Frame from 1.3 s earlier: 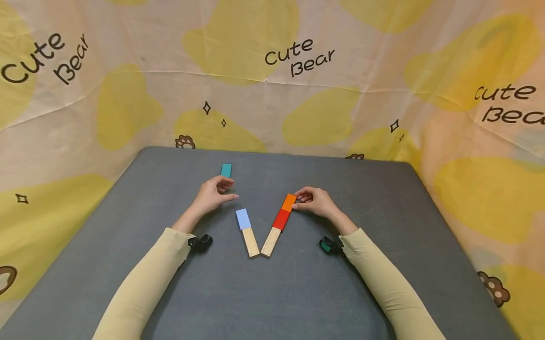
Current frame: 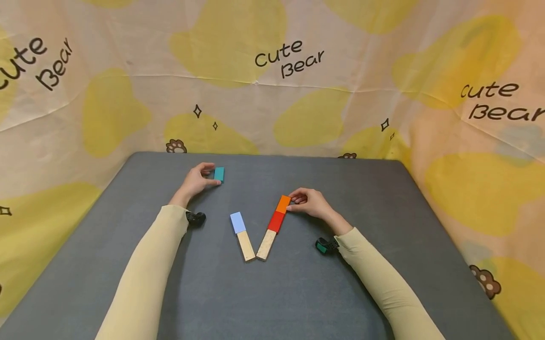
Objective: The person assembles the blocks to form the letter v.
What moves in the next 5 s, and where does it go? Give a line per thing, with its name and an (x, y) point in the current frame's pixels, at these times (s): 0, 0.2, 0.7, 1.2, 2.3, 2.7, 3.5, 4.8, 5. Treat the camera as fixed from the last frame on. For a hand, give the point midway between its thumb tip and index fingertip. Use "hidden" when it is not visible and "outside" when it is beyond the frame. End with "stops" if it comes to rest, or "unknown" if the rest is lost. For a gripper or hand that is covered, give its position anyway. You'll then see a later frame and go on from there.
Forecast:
teal block: (219, 175) (219, 175) (220, 174) (219, 175) (217, 178) (217, 179) (221, 185) (229, 193) (230, 194)
left hand: (213, 173) (214, 174) (214, 174) (214, 175) (213, 178) (213, 179) (218, 185) (226, 194) (227, 195)

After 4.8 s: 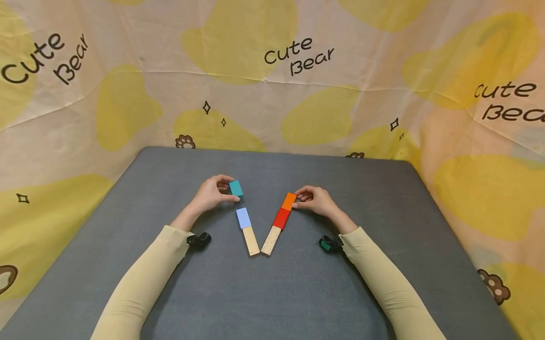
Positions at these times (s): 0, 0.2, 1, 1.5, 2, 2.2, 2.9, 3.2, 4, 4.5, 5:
teal block: (236, 189) (237, 190) (238, 195) (238, 197) stops
left hand: (233, 190) (234, 191) (235, 196) stops

